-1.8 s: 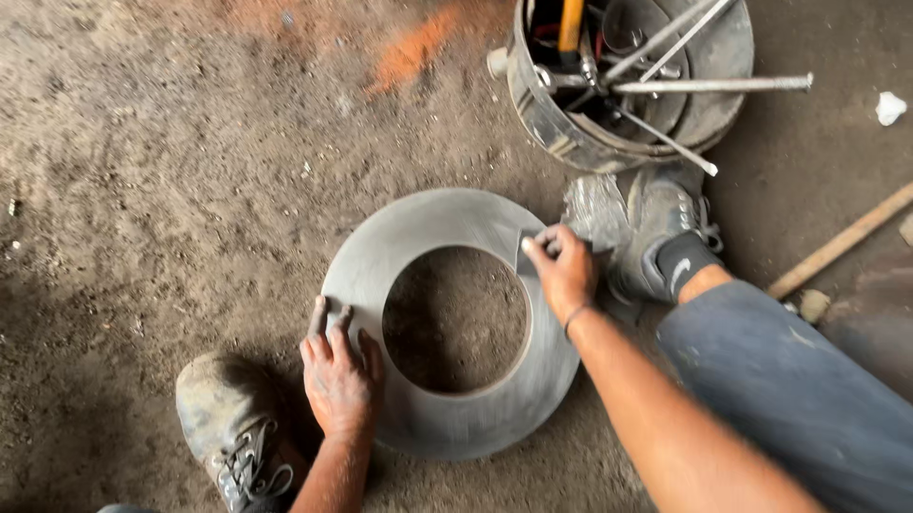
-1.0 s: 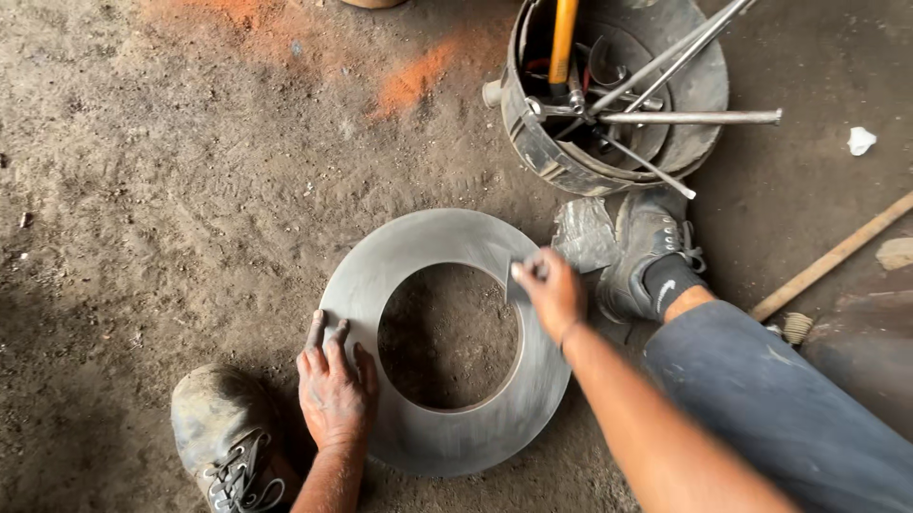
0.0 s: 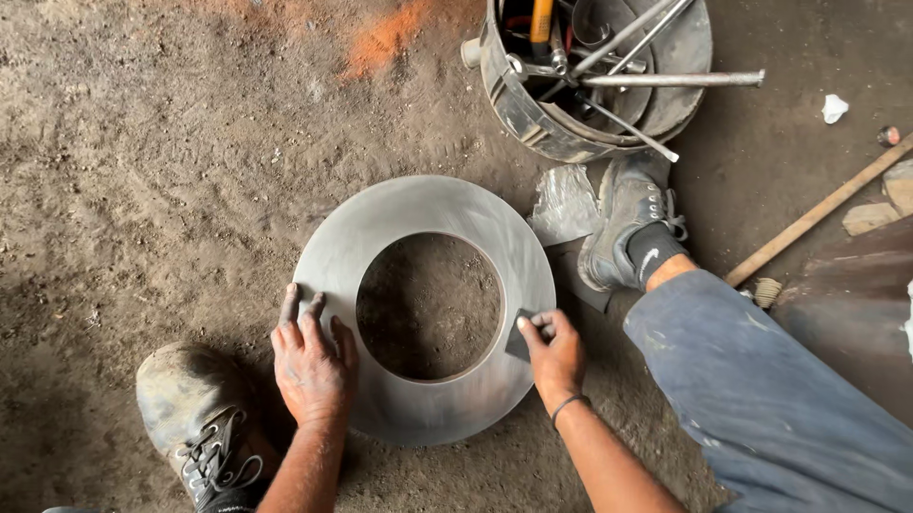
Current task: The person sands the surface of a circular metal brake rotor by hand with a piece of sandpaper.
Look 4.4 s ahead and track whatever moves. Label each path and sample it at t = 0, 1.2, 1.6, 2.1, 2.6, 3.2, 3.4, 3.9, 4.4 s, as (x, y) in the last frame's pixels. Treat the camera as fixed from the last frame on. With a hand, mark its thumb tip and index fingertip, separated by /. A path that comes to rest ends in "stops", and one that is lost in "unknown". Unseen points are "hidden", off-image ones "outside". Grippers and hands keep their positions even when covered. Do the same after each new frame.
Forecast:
dark gray sandpaper piece: (524, 335) (525, 288) (528, 314) (513, 365) (530, 271) (535, 265) (529, 298) (527, 268) (488, 389)
right hand: (523, 321)/(536, 326) (524, 275)/(537, 280) (526, 293)/(541, 303) (510, 354)/(523, 360) (531, 254)/(544, 264) (538, 249)/(550, 258) (527, 281)/(540, 289) (528, 251)/(541, 261) (486, 369)/(501, 372)

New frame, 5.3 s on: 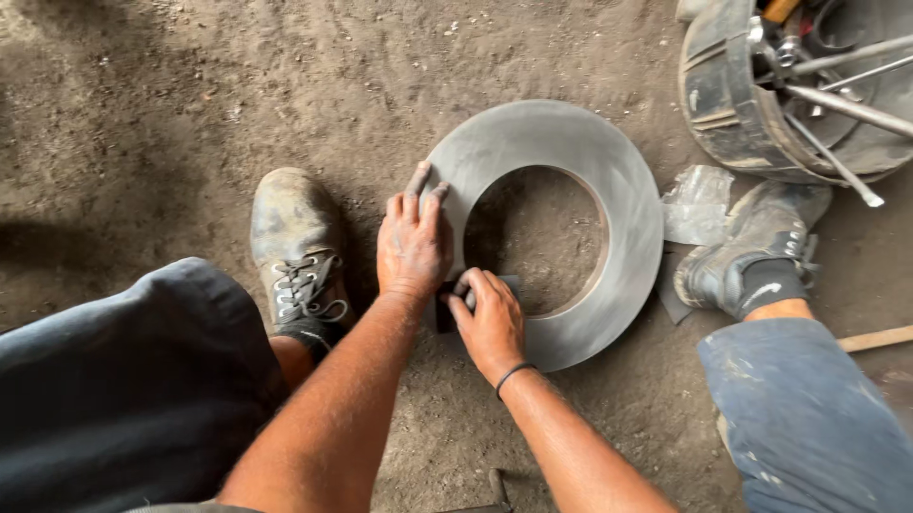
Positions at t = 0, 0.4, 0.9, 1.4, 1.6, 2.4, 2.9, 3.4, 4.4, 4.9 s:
dark gray sandpaper piece: (468, 302) (491, 366) (501, 366) (468, 302) (464, 293) (612, 157) hidden hidden hidden hidden
left hand: (439, 223)/(444, 187) (439, 222)/(442, 185) (437, 227)/(440, 185) (452, 216)/(442, 186) (428, 204)/(412, 177) (450, 162)/(424, 157) (453, 165)/(427, 166) stops
right hand: (452, 297)/(465, 295) (479, 360)/(497, 352) (488, 362)/(506, 355) (450, 303)/(466, 300) (440, 287)/(459, 284) (626, 136)/(641, 144) (566, 102)/(580, 117) (471, 104)/(485, 120) (535, 96)/(548, 112) (480, 101)/(499, 116)

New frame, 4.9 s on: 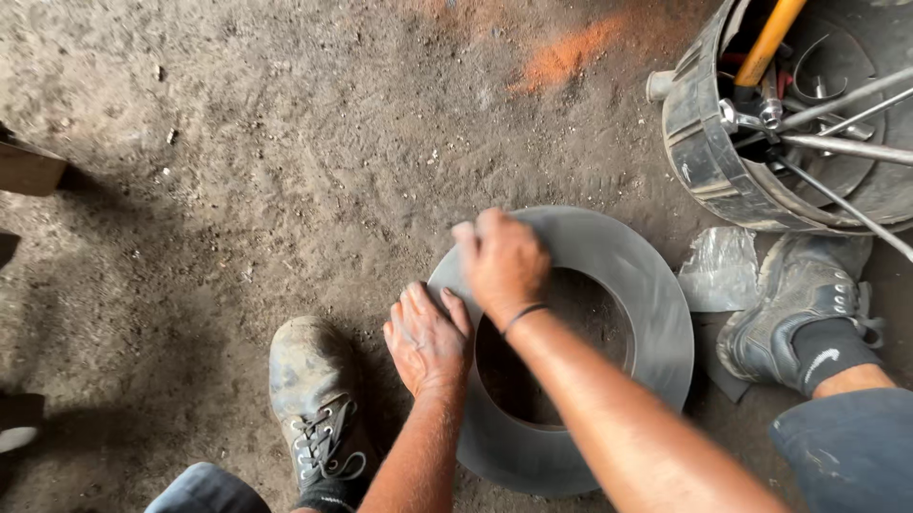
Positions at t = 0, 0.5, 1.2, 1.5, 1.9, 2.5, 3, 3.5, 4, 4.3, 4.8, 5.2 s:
dark gray sandpaper piece: hidden (577, 228) (592, 237) (655, 363) (603, 245) (650, 311) (614, 249) (549, 284) (480, 323) (484, 345) (471, 427) (477, 366)
left hand: (448, 291)/(429, 298) (447, 292)/(430, 301) (447, 293)/(430, 298) (446, 294)/(428, 301) (446, 293)/(429, 298) (446, 292)/(428, 299) (446, 294)/(429, 301) (443, 290)/(420, 286) (438, 292)/(413, 301) (466, 330)/(434, 298) (530, 461)/(473, 392) (540, 405)/(479, 334)
right hand: (464, 227)/(487, 234) (575, 186)/(600, 205) (586, 212)/(607, 224) (662, 331)/(674, 356) (615, 204)/(631, 226) (661, 283)/(680, 296) (627, 218)/(644, 235) (444, 250)/(466, 252) (510, 284)/(493, 304) (766, 318)/(725, 317) outside outside

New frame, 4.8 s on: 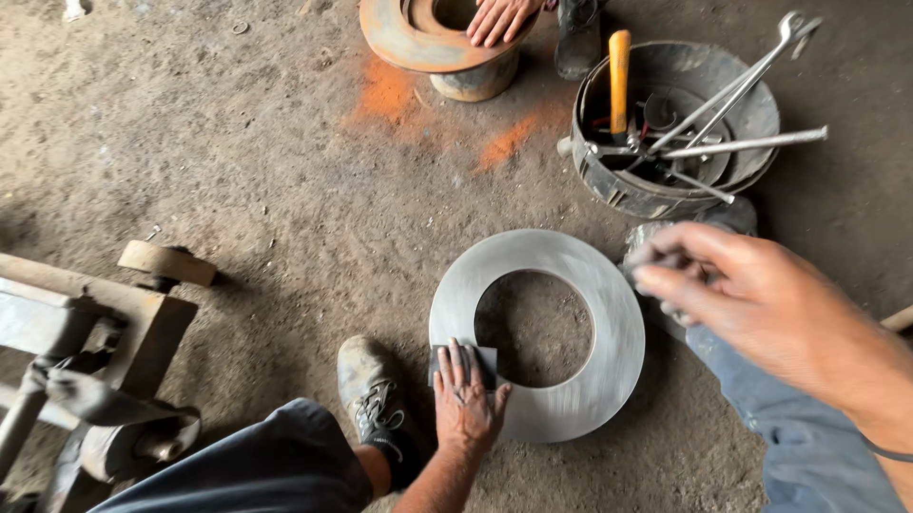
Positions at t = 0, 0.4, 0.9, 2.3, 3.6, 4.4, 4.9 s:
dark gray sandpaper piece: (464, 366) (462, 327) (463, 319) (474, 354) (478, 284) (474, 296) (460, 295)
left hand: (507, 383)/(462, 345) (508, 346)/(461, 308) (509, 351)/(466, 299) (519, 400)/(479, 338) (512, 320)/(483, 266) (509, 332)/(475, 277) (499, 330)/(461, 274)
right hand: (648, 280)/(639, 269) (577, 365)/(569, 312) (588, 345)/(581, 300) (600, 394)/(609, 311) (603, 396)/(607, 306) stops

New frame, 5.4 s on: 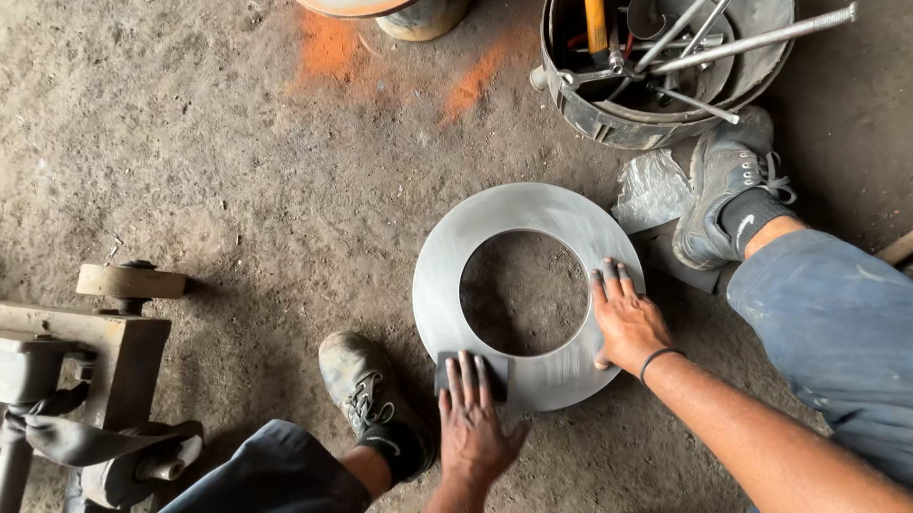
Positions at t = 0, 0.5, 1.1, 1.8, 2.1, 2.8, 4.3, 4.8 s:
dark gray sandpaper piece: (472, 376) (435, 278) (445, 307) (466, 344) (449, 308) (418, 297) (552, 375) (559, 345)
left hand: (526, 419)/(472, 356) (490, 312)/(437, 260) (495, 331)/(442, 284) (521, 370)/(466, 322) (506, 331)/(448, 287) (476, 309)/(409, 280) (585, 384)/(586, 354) unknown
right hand: (603, 371)/(599, 269) (601, 368)/(597, 268) (599, 367)/(594, 268) (598, 369)/(593, 268) (598, 371)/(593, 269) (597, 368)/(592, 264) (599, 403)/(598, 373) (611, 385)/(613, 356)

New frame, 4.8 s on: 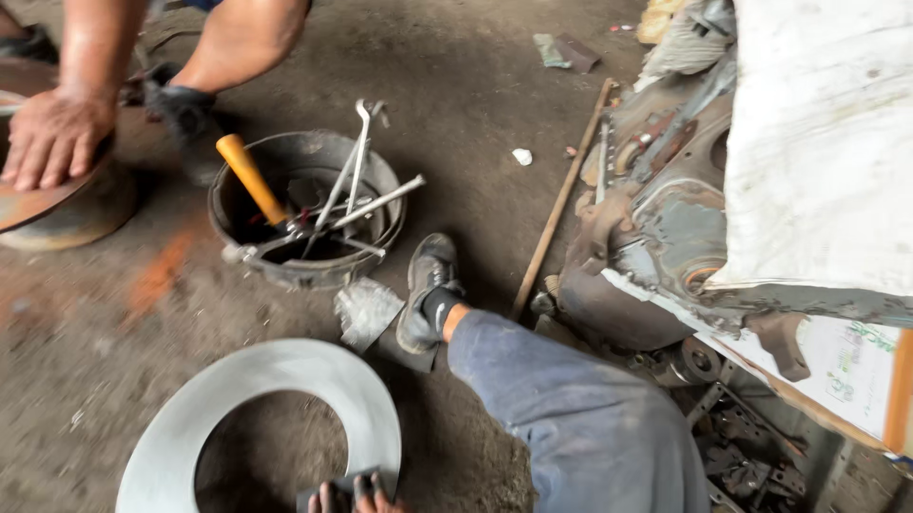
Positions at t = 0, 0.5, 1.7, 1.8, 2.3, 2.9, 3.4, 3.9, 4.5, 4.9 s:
dark gray sandpaper piece: (342, 494) (358, 497) (370, 466) (371, 493) (366, 439) (374, 449) (364, 403) (369, 463) (348, 402) (373, 500)
right hand: (402, 503)/(396, 472) (375, 505)/(372, 472) (400, 510)/(391, 470) outside/(390, 491) (401, 479)/(386, 437) (408, 495)/(391, 448) (392, 428)/(382, 405) (412, 507)/(387, 456) (379, 435)/(365, 401) outside/(391, 489)

